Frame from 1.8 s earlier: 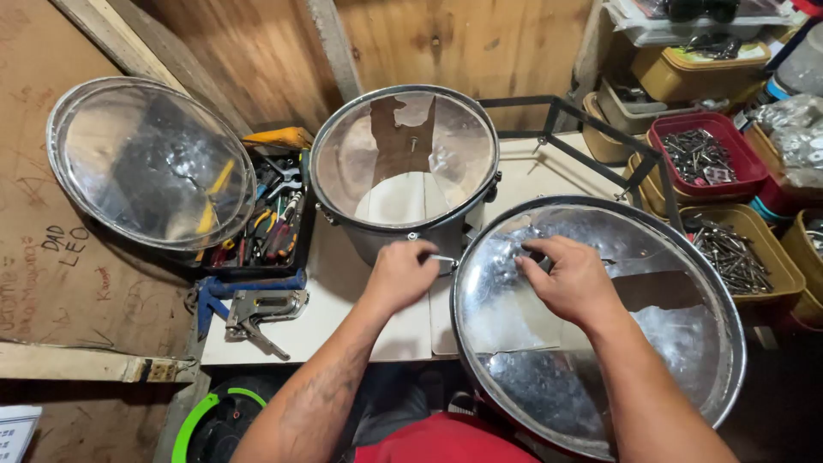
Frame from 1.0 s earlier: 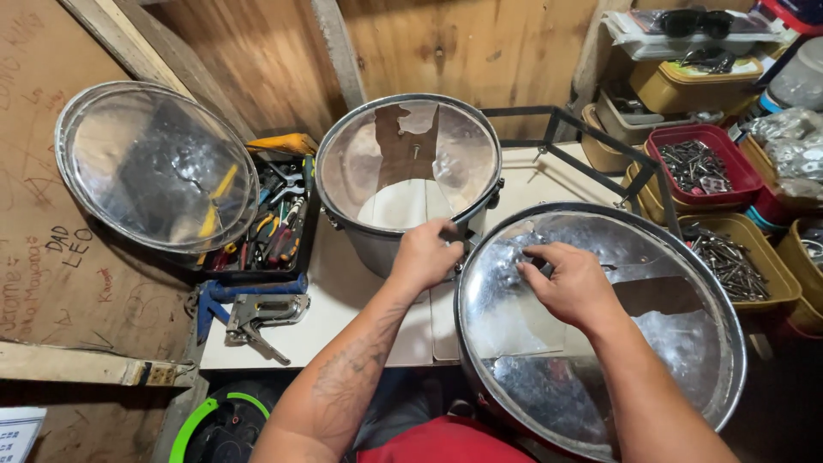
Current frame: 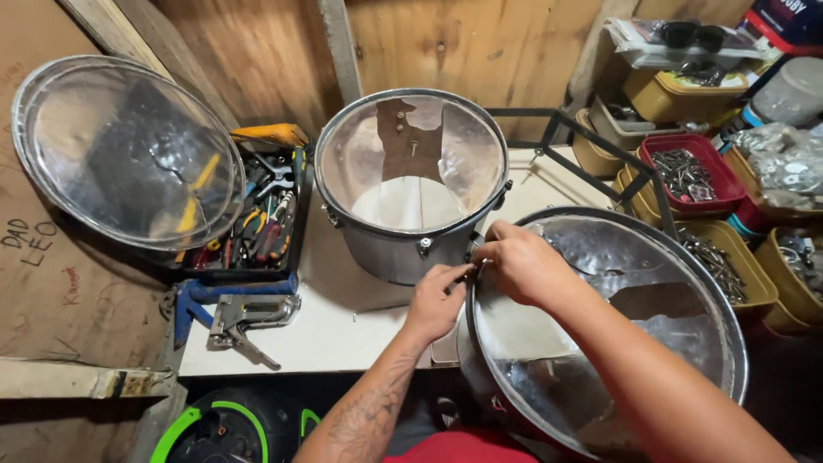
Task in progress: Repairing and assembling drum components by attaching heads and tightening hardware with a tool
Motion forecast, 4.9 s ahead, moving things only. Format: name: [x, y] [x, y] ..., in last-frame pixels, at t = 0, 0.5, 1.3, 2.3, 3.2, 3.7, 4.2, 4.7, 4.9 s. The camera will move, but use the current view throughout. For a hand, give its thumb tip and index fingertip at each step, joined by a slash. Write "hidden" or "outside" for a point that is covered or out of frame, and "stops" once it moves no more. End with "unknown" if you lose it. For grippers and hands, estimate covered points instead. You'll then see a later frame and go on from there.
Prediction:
right hand: [488, 267]/[483, 268] [461, 283]/[461, 280] [539, 276]/[531, 263] [532, 288]/[529, 273] [527, 286]/[524, 272] [536, 280]/[534, 273] stops

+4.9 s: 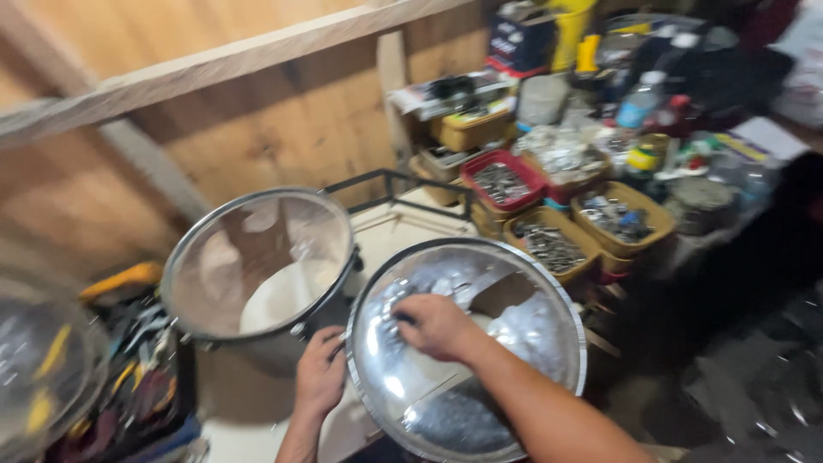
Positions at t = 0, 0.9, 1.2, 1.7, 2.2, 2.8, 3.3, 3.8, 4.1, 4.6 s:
silver drum tension bolt: [343, 337] [344, 335] [343, 336] hidden hidden [341, 339] [341, 331] [341, 315] [334, 313] [473, 202]
left hand: [341, 350]/[352, 338] [344, 356]/[343, 335] [342, 351]/[346, 339] [340, 347]/[351, 341] [343, 345]/[351, 339] [343, 349]/[349, 339] [346, 350]/[346, 338] [340, 338]/[338, 328] [334, 317]/[332, 308] [358, 309]/[355, 294]
right hand: [401, 327]/[393, 315] [401, 326]/[392, 327] [337, 344]/[347, 332] [335, 344]/[339, 339] [334, 343]/[338, 338] [336, 342]/[330, 337] [328, 332]/[328, 325] [350, 298]/[337, 300] [344, 339]/[334, 314] [470, 211]/[472, 205]

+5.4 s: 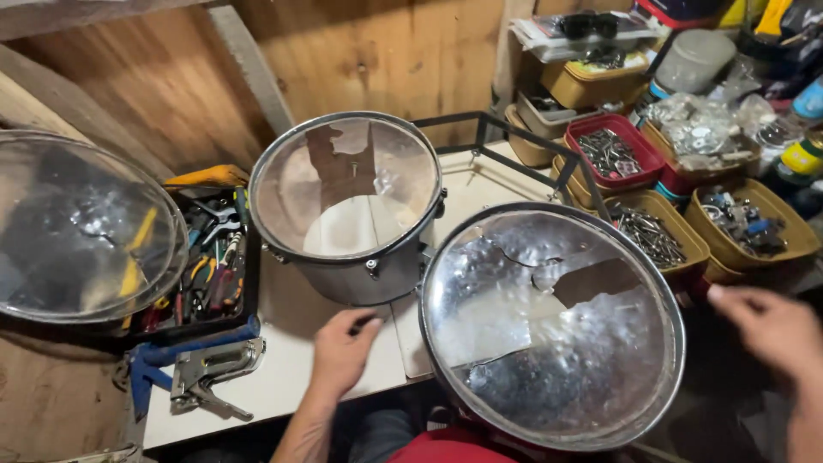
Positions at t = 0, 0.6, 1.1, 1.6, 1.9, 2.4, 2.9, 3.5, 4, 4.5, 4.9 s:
large drum with cracked clear head: [552, 327] [552, 327] [552, 327] [552, 327] [552, 327] [544, 346] [473, 380] [329, 335] [332, 329] stops
small drum with torn clear head: [346, 198] [346, 198] [346, 198] [346, 198] [346, 198] [346, 198] [363, 194] [437, 172] [443, 154] stops
black metal drum carrier frame: [527, 141] [527, 141] [527, 141] [527, 141] [527, 141] [527, 141] [569, 212] [557, 251] [553, 212] stops
L-shaped hex key: [325, 350] [325, 350] [325, 350] [345, 345] [356, 379] outside outside outside hidden [674, 154] [610, 67]
left hand: [378, 319]/[376, 310] [483, 216]/[474, 214] [336, 335]/[338, 331] [349, 358]/[351, 352] [377, 387]/[374, 389] [406, 443]/[406, 443] unknown
right hand: [716, 291]/[722, 299] [688, 344]/[691, 346] [691, 381]/[680, 394] [688, 342]/[668, 365] [696, 305]/[673, 311] [649, 343]/[645, 341] [596, 449]/[587, 448] outside/[387, 453] [460, 289]/[458, 283] [427, 266]/[420, 256] [429, 265]/[420, 253]

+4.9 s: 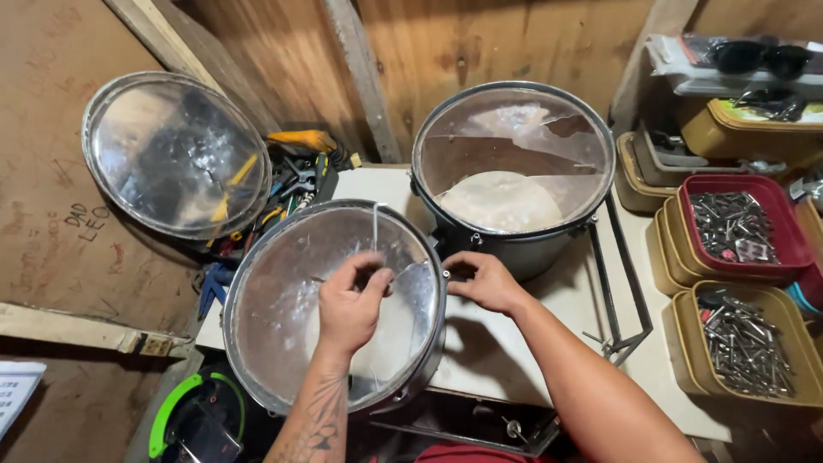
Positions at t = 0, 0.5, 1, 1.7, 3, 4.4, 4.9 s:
L-shaped hex key: [375, 234] [418, 264] [424, 280] [429, 281] [472, 258] stops
left hand: [386, 272]/[384, 261] [401, 282]/[402, 274] [411, 291]/[406, 282] [415, 293]/[411, 284] [450, 275]/[442, 275] [451, 282]/[441, 274] [450, 283]/[440, 273]

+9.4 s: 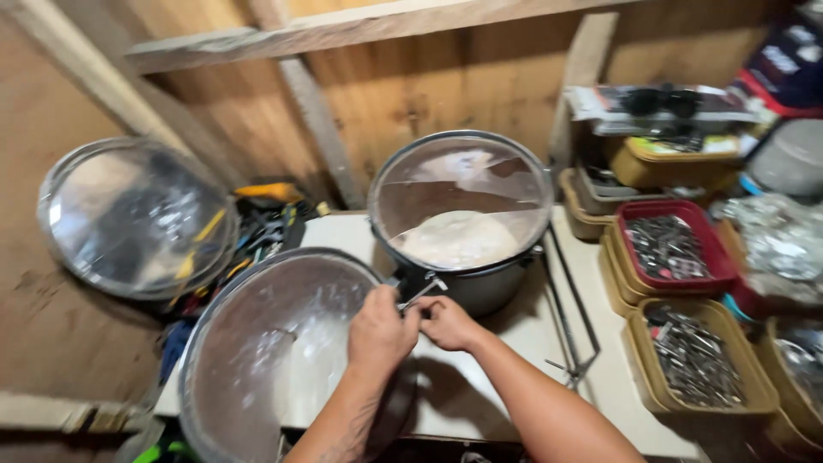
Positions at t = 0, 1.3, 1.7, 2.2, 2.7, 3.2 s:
L-shaped hex key: [423, 292] [426, 296] [433, 314] [444, 337] [455, 362] [449, 324]
silver drum tension bolt: hidden [407, 308] [500, 293] [625, 229] hidden hidden
left hand: [412, 309]/[396, 303] [410, 313]/[401, 308] [478, 312]/[469, 290] [609, 257]/[598, 245] [429, 379]/[424, 361] [192, 416]/[194, 427]
right hand: [417, 323]/[404, 310] [410, 321]/[403, 307] [434, 346]/[429, 325] [465, 368]/[462, 365] [454, 314]/[456, 347] [414, 311]/[426, 326]

